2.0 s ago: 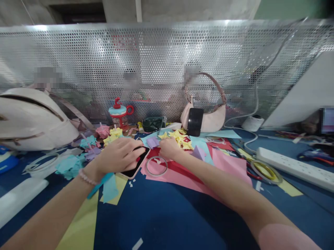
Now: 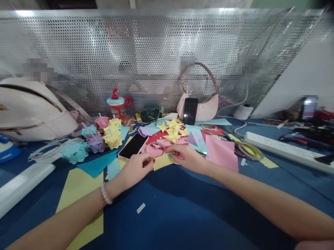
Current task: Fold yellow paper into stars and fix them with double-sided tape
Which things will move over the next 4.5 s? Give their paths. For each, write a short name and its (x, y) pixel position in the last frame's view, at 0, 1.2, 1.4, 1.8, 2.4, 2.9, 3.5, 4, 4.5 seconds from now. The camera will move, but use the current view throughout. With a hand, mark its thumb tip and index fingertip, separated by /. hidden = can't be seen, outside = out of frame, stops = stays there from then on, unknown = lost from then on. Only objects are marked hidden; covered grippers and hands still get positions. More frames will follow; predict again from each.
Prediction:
small yellow paper piece: (162, 162) (150, 129) stops
smartphone in pink case: (134, 146) (131, 148) (131, 148) (130, 147) (137, 137) (141, 134) (141, 134) (141, 136) (135, 148)
long yellow paper strip: (122, 165) (122, 165) (122, 165) (122, 165) (122, 165) (127, 152) (126, 153) (118, 134) (109, 129)
left hand: (154, 162)/(156, 166) (124, 163)/(116, 162) (120, 162)/(114, 162) (107, 165)/(107, 163) (126, 161)/(123, 158) (130, 158)/(131, 145) (128, 157)/(129, 144) (115, 133)/(114, 127) (98, 124)/(103, 121)
right hand: (173, 156)/(165, 154) (138, 158)/(121, 154) (132, 159)/(117, 155) (132, 159)/(112, 154) (143, 146)/(125, 133) (147, 143)/(128, 128) (147, 143)/(130, 128) (147, 143)/(128, 129) (139, 163)/(119, 163)

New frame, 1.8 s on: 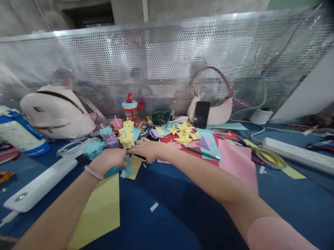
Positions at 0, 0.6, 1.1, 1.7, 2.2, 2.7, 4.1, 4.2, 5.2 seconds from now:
smartphone in pink case: (144, 147) (152, 137) (155, 135) (156, 135) (156, 136) (149, 148) (152, 150) stops
long yellow paper strip: (135, 165) (135, 165) (143, 151) (143, 152) (138, 134) (131, 129) (152, 142) (152, 143) (165, 162)
left hand: (123, 163)/(123, 161) (140, 160)/(137, 158) (143, 157)/(144, 145) (142, 156)/(143, 144) (132, 134)/(131, 128) (118, 125)/(122, 122) (148, 149)/(152, 147) (149, 149)/(153, 147) (153, 174)/(148, 174)
right hand: (146, 158)/(128, 153) (157, 146)/(140, 133) (161, 144)/(144, 129) (161, 143)/(145, 129) (160, 144)/(144, 130) (152, 162)/(134, 161) (162, 125)/(161, 128) (162, 125)/(161, 127) (185, 149)/(182, 151)

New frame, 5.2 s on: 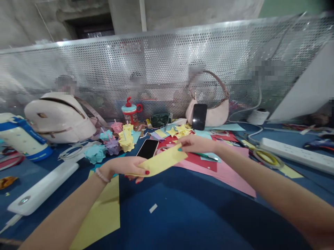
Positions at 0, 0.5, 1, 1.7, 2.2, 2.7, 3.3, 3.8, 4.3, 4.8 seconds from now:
long yellow paper strip: (161, 162) (166, 182) (172, 170) (188, 186) (187, 193) (200, 205) (197, 184) (194, 181) (186, 179) (191, 178)
left hand: (151, 175)/(147, 175) (154, 189)/(155, 188) (167, 182)/(165, 179) (184, 204)/(188, 201) (189, 203)/(190, 212) (181, 180)/(175, 196) (180, 178)/(182, 177) (181, 178)/(184, 187) (182, 179)/(185, 181) (180, 181)/(177, 190)
right hand: (182, 150)/(179, 152) (188, 198)/(176, 172) (199, 174)/(196, 141) (197, 206)/(177, 181) (189, 185)/(180, 190) (197, 192)/(178, 178) (196, 178)/(190, 175) (198, 178)/(180, 172) (199, 181)/(177, 175) (189, 184)/(179, 179)

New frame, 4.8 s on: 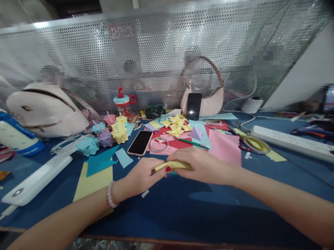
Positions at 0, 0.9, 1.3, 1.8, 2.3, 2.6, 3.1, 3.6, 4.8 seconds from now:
long yellow paper strip: (178, 165) (181, 167) (183, 167) (177, 163) (178, 167) (193, 173) (196, 176) (178, 168) (196, 186)
left hand: (168, 169)/(166, 177) (163, 160)/(162, 170) (163, 164)/(162, 170) (165, 171)/(168, 176) (165, 169)/(168, 178) (165, 169)/(169, 177) (164, 170)/(165, 180) (166, 169)/(165, 180) (159, 168)/(157, 182)
right hand: (176, 170)/(167, 167) (176, 170)/(180, 177) (176, 166)/(180, 173) (168, 156)/(168, 161) (168, 159)/(171, 164) (169, 164)/(169, 174) (165, 158)/(163, 163) (170, 154)/(162, 158) (169, 165)/(167, 168)

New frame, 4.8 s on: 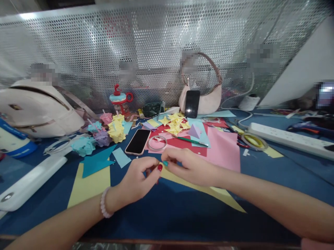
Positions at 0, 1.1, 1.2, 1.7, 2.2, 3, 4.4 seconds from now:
long yellow paper strip: (197, 186) (189, 159) (189, 157) (164, 142) (179, 148) (176, 141) (174, 139)
left hand: (158, 167)/(156, 182) (144, 145)/(151, 137) (151, 152)/(156, 138) (158, 154)/(158, 165) (167, 165)/(163, 179) (166, 160)/(166, 169) (162, 156)/(160, 164)
right hand: (168, 165)/(167, 168) (176, 160)/(177, 164) (176, 159)/(177, 162) (167, 162)/(166, 157) (164, 168)/(164, 177) (186, 126)/(198, 137) (191, 124)/(193, 121)

